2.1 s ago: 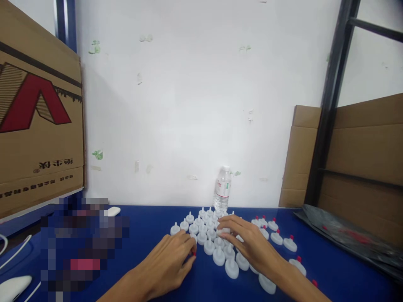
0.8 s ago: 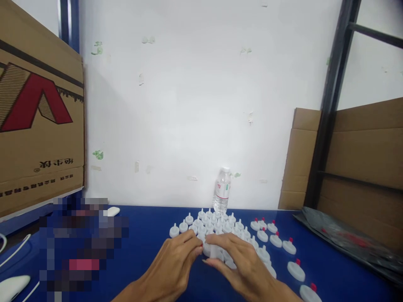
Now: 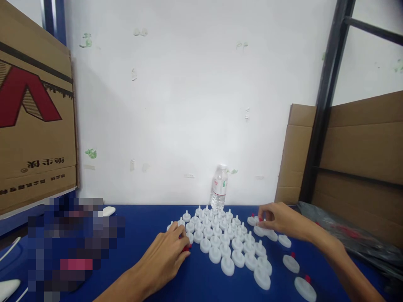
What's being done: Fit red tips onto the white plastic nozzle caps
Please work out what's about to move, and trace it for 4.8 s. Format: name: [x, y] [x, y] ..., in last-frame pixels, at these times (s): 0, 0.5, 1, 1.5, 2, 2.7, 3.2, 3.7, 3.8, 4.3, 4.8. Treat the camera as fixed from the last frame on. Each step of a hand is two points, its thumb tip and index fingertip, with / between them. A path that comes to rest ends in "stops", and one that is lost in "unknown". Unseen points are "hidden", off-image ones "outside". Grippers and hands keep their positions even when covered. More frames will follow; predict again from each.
white nozzle cap: [264, 223] [271, 247] stops
white nozzle cap: [260, 249] [261, 248] [242, 216] [213, 250] [212, 252] [254, 215] [257, 232] [259, 234] [260, 237] stops
small red tip: [261, 219] [263, 223] [267, 229] [274, 240] stops
small red tip: hidden [192, 243] [194, 240] [198, 244] [202, 250] [249, 211] [258, 222] [259, 224] [260, 228] stops
left hand: [186, 250]/[188, 253] [190, 243]/[192, 247] [195, 239]/[196, 240] [203, 253]/[208, 251] [204, 252]/[201, 266] [186, 246]/[190, 246] [185, 248]/[189, 253] [189, 249]/[194, 253] [190, 250]/[194, 254] [193, 246]/[198, 248] [194, 242]/[202, 238]
right hand: [259, 223]/[261, 223] [264, 244]/[259, 239] [239, 216]/[238, 218] [206, 268]/[204, 235] [206, 274]/[206, 247] [247, 211]/[249, 213] [255, 228]/[256, 229] [261, 231]/[259, 233] [261, 232]/[259, 234] [256, 231]/[253, 227] [244, 212]/[245, 216]

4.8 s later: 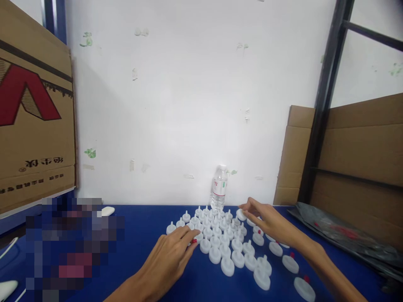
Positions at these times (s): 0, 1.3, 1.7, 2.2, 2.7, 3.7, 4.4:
white nozzle cap: [241, 215] [214, 245] [269, 207] [266, 226] hidden hidden [265, 226]
white nozzle cap: hidden hidden hidden hidden [244, 228] [221, 229] [212, 246]
small red tip: [194, 242] [204, 245] [264, 204] hidden hidden hidden hidden
left hand: [194, 242]/[201, 238] [202, 251]/[205, 255] [183, 246]/[184, 251] [181, 254]/[185, 254] [179, 253]/[181, 253] [193, 244]/[194, 247] [200, 248]/[206, 248]
right hand: [244, 212]/[245, 217] [213, 248]/[206, 236] [262, 206]/[264, 207] [262, 221]/[265, 221] [243, 223]/[243, 225] [221, 233]/[217, 225] [207, 262]/[204, 241]

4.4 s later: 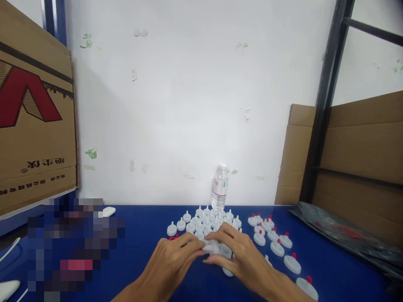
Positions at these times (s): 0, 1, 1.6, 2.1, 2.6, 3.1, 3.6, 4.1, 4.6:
white nozzle cap: [212, 247] [213, 249] [213, 251] [245, 212] [247, 227] stops
white nozzle cap: hidden hidden hidden hidden hidden [236, 215] [214, 245] [209, 245] [207, 247]
small red tip: hidden hidden [203, 248] [239, 210] [241, 213] [244, 218] [247, 223] stops
small red tip: hidden hidden hidden hidden hidden [193, 245] [197, 245] [201, 244] [201, 242]
left hand: [201, 248]/[207, 249] [201, 247]/[209, 252] [201, 248]/[203, 265] [184, 251]/[189, 251] [183, 251]/[187, 256] [191, 245]/[197, 248] [197, 246]/[210, 246] [197, 243]/[206, 246] [198, 244]/[204, 249]
right hand: [207, 263]/[205, 241] [207, 264]/[207, 238] [209, 267]/[202, 238] [240, 211]/[240, 211] [240, 220]/[242, 222] [234, 217]/[233, 213] [218, 255]/[210, 240] [217, 254]/[207, 248] [218, 253]/[206, 254]

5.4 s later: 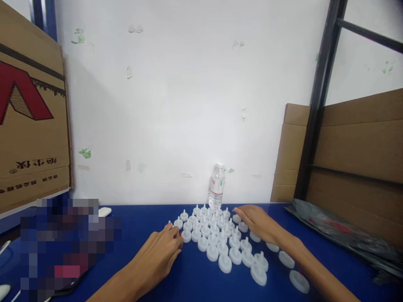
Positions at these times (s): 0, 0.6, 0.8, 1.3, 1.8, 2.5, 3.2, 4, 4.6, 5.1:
white nozzle cap: hidden [236, 211] [223, 227] [211, 246] [208, 246] [211, 248] [239, 205] [240, 226] [238, 233] [238, 233]
white nozzle cap: [246, 246] [246, 246] [246, 246] [246, 246] [246, 246] [246, 246] [246, 246] [246, 246] [246, 245] [230, 213]
small red tip: hidden [189, 241] [191, 242] [194, 244] [199, 247] [218, 221] [232, 203] [236, 216] [239, 226] [239, 226]
left hand: [176, 246]/[178, 253] [189, 241]/[194, 243] [194, 243]/[201, 242] [199, 250]/[208, 250] [201, 249]/[206, 246] [204, 248]/[199, 272] [177, 242]/[181, 243] [180, 235]/[182, 240] [185, 233]/[190, 238] [187, 234]/[197, 231]
right hand: [237, 210]/[238, 221] [236, 212]/[234, 213] [222, 230]/[218, 228] [206, 262]/[206, 242] [206, 258]/[211, 246] [208, 267]/[214, 260] [234, 206]/[234, 204] [236, 221]/[235, 223] [246, 241]/[245, 239] [231, 214]/[231, 215]

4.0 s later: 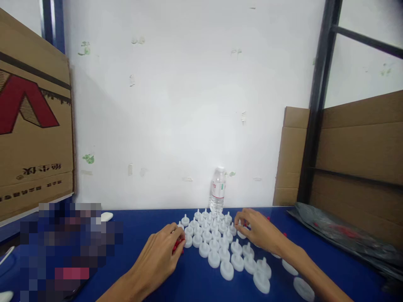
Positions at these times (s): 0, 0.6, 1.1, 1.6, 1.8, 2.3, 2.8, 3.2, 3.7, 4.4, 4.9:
white nozzle cap: [248, 251] [249, 250] [232, 218] [216, 250] [213, 250] [212, 254] [234, 220] [254, 242] hidden hidden hidden
white nozzle cap: [264, 268] [264, 268] [264, 268] [264, 268] [264, 268] [264, 268] [264, 268] [264, 268] [264, 268] [220, 243] [214, 251]
small red tip: [238, 221] [241, 231] stops
small red tip: hidden hidden [192, 237] [199, 246] [203, 250] [217, 230] [229, 215] [248, 235] hidden hidden hidden
left hand: [181, 240]/[184, 245] [187, 238]/[192, 243] [189, 239]/[198, 236] [199, 254]/[211, 250] [200, 253]/[209, 247] [200, 255]/[202, 273] [183, 244]/[185, 250] [178, 255]/[182, 261] [184, 250]/[188, 255] [198, 253]/[209, 247] [202, 257]/[211, 251]
right hand: [238, 225]/[237, 228] [248, 246]/[247, 244] [232, 219]/[232, 220] [207, 266]/[207, 247] [206, 268]/[205, 242] [205, 276]/[203, 247] [229, 218]/[228, 218] [249, 242]/[250, 239] [271, 273]/[258, 258] [213, 248]/[213, 244] [211, 265]/[202, 242]

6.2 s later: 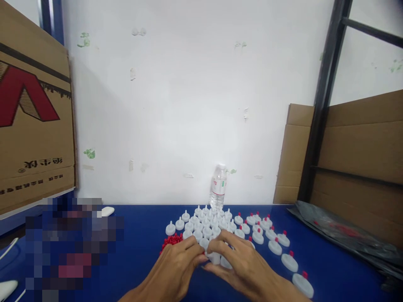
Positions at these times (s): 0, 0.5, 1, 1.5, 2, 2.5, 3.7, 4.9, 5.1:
white nozzle cap: [213, 256] [241, 217] [264, 256] [262, 255] stops
white nozzle cap: [261, 277] [261, 277] [261, 277] [262, 278] [235, 221] [226, 228] [211, 248] [273, 253] [272, 265]
small red tip: [213, 236] [234, 215] [265, 248] hidden hidden hidden [260, 246] stops
small red tip: hidden hidden hidden hidden hidden hidden [199, 245] [271, 244] hidden
left hand: [203, 253]/[203, 267] [180, 228]/[186, 224] [181, 240]/[183, 243] [179, 241]/[184, 245] [180, 238]/[182, 241] [183, 240]/[185, 243] [199, 244]/[204, 247] [180, 236]/[182, 240] [181, 236]/[183, 240]
right hand: [208, 265]/[208, 253] [236, 216]/[236, 215] [269, 258]/[265, 246] [268, 290]/[260, 274] [231, 222]/[231, 223] [223, 232]/[218, 228] [211, 260]/[205, 244] [275, 248]/[274, 249] [273, 253]/[269, 247]

